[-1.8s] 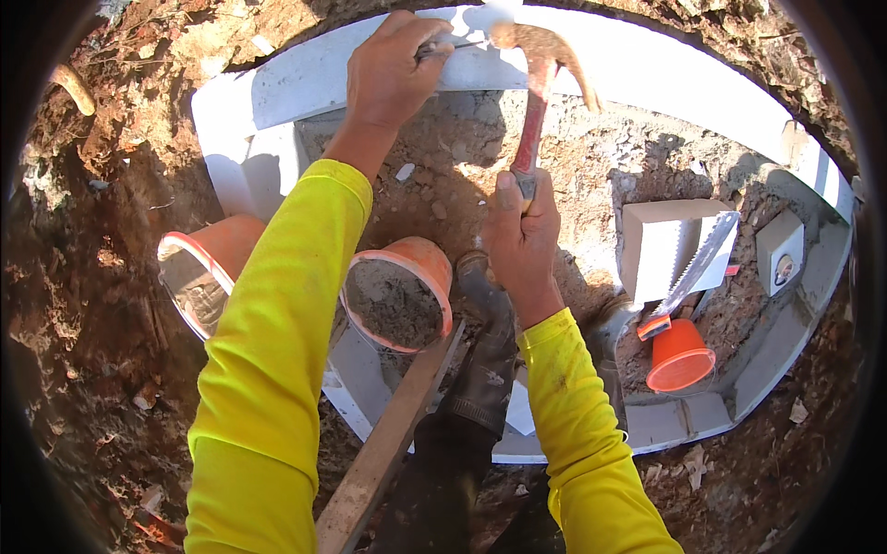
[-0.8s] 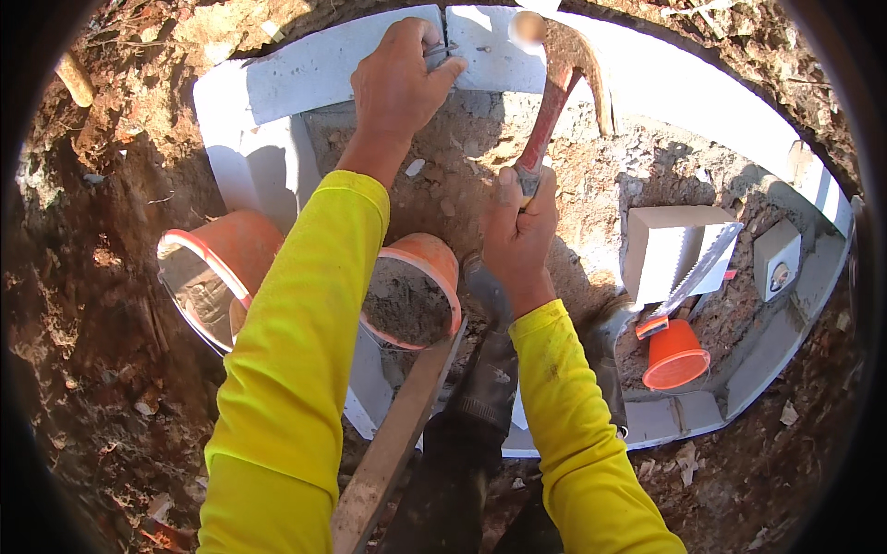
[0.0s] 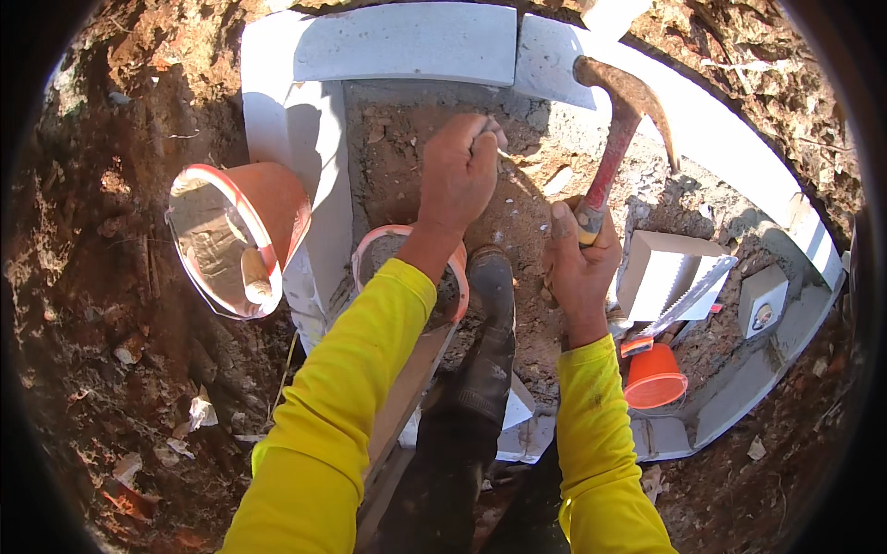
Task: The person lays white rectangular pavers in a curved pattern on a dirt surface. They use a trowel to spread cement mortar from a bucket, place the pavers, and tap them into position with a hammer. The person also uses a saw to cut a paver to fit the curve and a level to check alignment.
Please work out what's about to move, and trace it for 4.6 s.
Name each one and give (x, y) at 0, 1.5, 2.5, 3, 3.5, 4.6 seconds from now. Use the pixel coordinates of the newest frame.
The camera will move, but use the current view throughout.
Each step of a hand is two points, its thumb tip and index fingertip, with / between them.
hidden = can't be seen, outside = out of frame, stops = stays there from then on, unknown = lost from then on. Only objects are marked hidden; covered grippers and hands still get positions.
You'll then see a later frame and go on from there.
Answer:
red-handled claw hammer: (618, 143) (441, 78) (358, 59) (358, 64) (380, 63) (341, 65)
bunch of steel nails: (491, 130) (300, 54) hidden hidden hidden hidden
steel nail: hidden (300, 50) (322, 41) (321, 41) (321, 41) hidden
left hand: (490, 134)/(495, 132) (305, 52)/(300, 48) (320, 51)/(312, 42) (336, 85)/(314, 69) (340, 83)/(315, 67) (345, 99)/(318, 68)
right hand: (556, 208)/(564, 212) (442, 157)/(449, 162) (378, 119)/(391, 120) (371, 118)/(383, 127) (367, 115)/(377, 120) (375, 105)/(399, 103)

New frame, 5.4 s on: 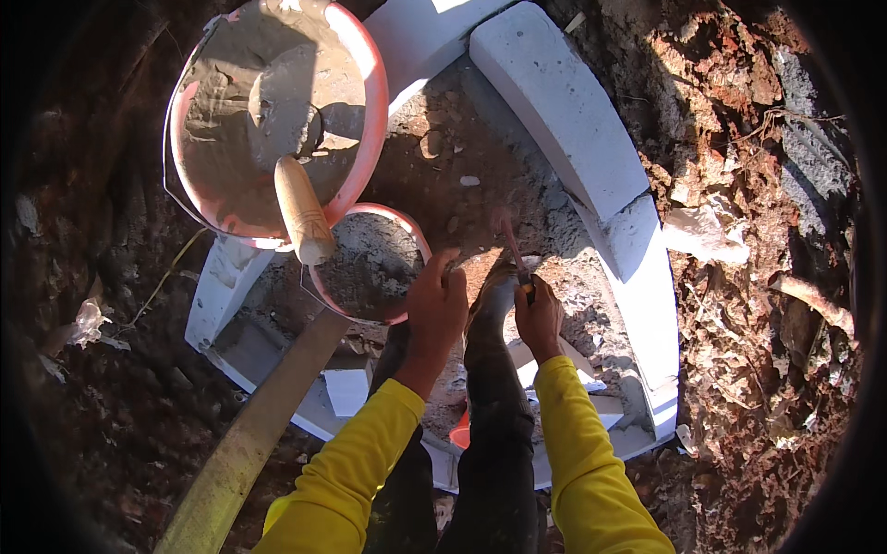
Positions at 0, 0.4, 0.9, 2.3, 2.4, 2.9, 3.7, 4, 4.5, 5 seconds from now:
red-handled claw hammer: (513, 247) (527, 280) hidden (530, 277) stops
wooden-handled trowel: (288, 157) (288, 157) (287, 142) (563, 13) (560, 11) (561, 46) (520, 76) (541, 100) (533, 149) (290, 133)
left hand: (450, 271)/(452, 255) (381, 362)/(391, 364) (381, 408)/(392, 408) (401, 444)/(400, 438) stops
right hand: (520, 289)/(533, 273) (545, 304)/(550, 287) (291, 208)/(306, 163) (646, 113)/(637, 66) (641, 100)/(627, 56) (604, 131)/(600, 89) (518, 150)/(534, 115) (541, 165)/(556, 130) (530, 216)/(549, 189) (344, 182)/(338, 154)

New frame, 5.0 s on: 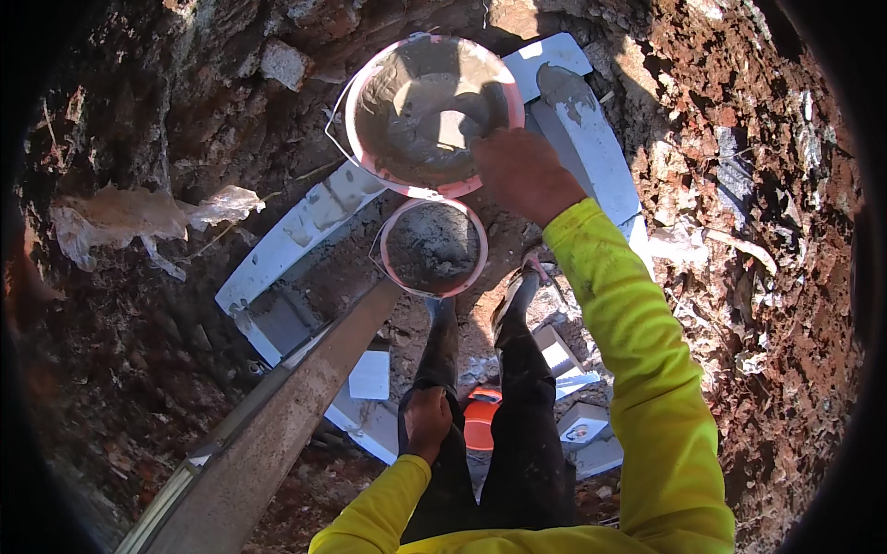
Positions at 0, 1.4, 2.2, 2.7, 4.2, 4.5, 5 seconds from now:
wooden-handled trowel: (455, 130) (623, 254) (621, 268) (560, 120) (480, 175) (554, 207) (545, 152)
left hand: (443, 396)/(442, 392) (435, 388)/(435, 383) (435, 392)/(436, 387) (436, 397)/(436, 391) (422, 395)/(423, 390) (433, 406)/(435, 400) (444, 406)/(446, 401)
right hand: (490, 168)/(485, 152) (617, 284)/(612, 274) (608, 290)/(612, 284) (552, 152)/(564, 148) (497, 230)/(498, 204) (545, 253)/(552, 241) (546, 168)/(543, 171)

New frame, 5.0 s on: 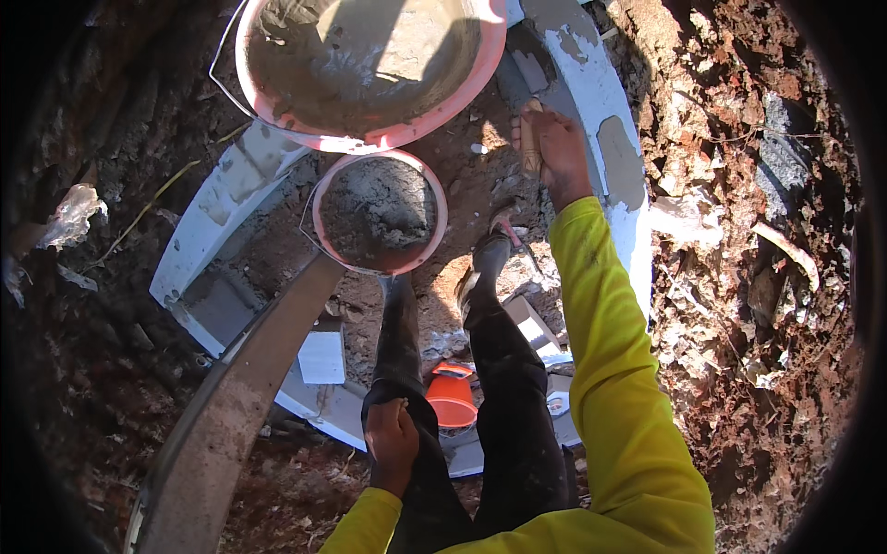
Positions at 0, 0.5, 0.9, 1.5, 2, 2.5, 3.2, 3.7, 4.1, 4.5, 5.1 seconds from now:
wooden-handled trowel: (527, 91) (514, 89) (522, 112) (520, 99) (517, 95) (514, 149) (601, 239) (536, 194) (490, 217) (406, 213) (390, 285)
bunch of steel nails: hidden hidden hidden hidden hidden hidden hidden (380, 402) (400, 415) (380, 368) (377, 364)
left hand: (401, 410)/(403, 403) (405, 407)/(406, 400) (404, 404)/(405, 397) (393, 405)/(396, 399) (388, 406)/(392, 399) (389, 404)/(392, 396) (382, 404)/(385, 396) (375, 410)/(378, 402) (395, 416)/(397, 411) (378, 373)/(384, 372) (370, 368)/(375, 364)
right hand: (527, 112)/(522, 116) (511, 111)/(507, 115) (518, 151)/(516, 156) (508, 132)/(508, 136) (515, 112)/(521, 124) (505, 164)/(516, 167) (568, 278)/(569, 275) (523, 237)/(535, 242) (491, 274)/(502, 268) (430, 233)/(433, 222) (432, 320)/(425, 300)

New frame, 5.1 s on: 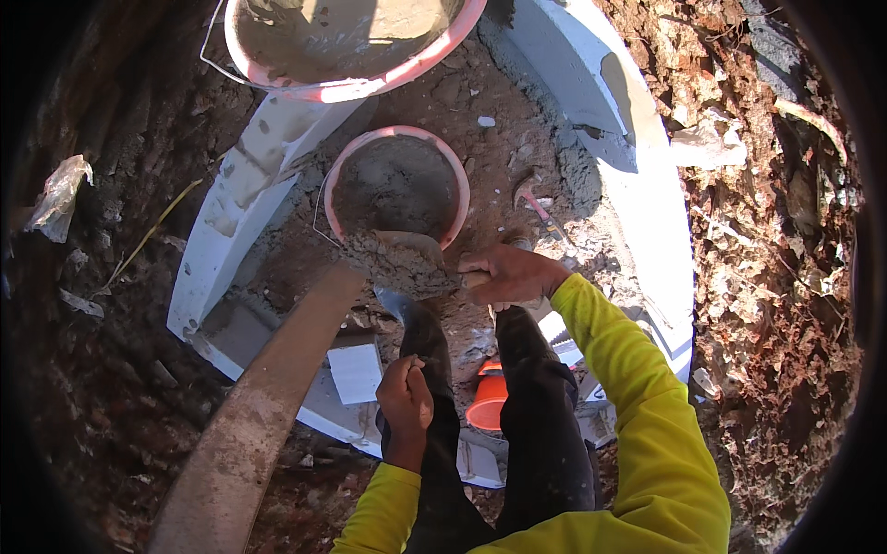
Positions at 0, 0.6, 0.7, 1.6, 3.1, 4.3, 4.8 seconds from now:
wooden-handled trowel: (420, 269) (501, 97) (499, 69) (449, 167) (452, 238) (441, 215) (556, 161)
orange bucket of coarse gray mortar: (396, 195) (396, 195) (396, 195) (396, 195) (448, 207) (437, 198) (416, 192)
left hand: (410, 369)/(415, 363) (423, 347)/(432, 343) (412, 334)/(423, 332) (374, 257)/(382, 257) (380, 224)/(390, 222) (370, 215)/(380, 211) (328, 221)/(343, 221)
right hand: (472, 298)/(461, 280) (511, 130)/(515, 139) (499, 104)/(507, 101) (491, 211)/(503, 197) (493, 269)/(485, 254) (477, 245)/(474, 224) (568, 203)/(564, 208)

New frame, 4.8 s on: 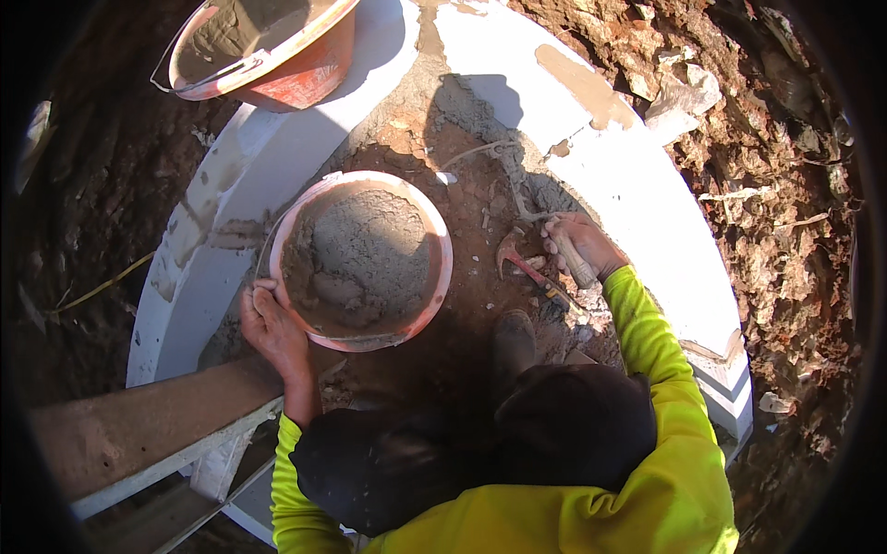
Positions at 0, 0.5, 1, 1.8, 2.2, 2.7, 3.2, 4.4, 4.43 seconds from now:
wooden-handled trowel: (518, 191) (546, 214) (478, 139) (402, 297) (534, 176) (486, 139) (580, 249) (407, 258) (406, 249)
left hand: (255, 291)/(273, 292) (252, 298)/(270, 299) (255, 294)/(271, 294) (269, 281)/(283, 273) (258, 293)/(272, 286) (250, 301)/(263, 294) (250, 299)/(267, 295) (298, 292)/(304, 261) (299, 292)/(306, 262)
right hand: (547, 238)/(545, 247) (568, 247)/(576, 246) (493, 177)/(505, 173) (478, 301)/(460, 297) (542, 195)/(552, 188) (499, 166)/(508, 170) (593, 281)/(597, 274) (463, 267)/(459, 252) (461, 265)/(459, 250)

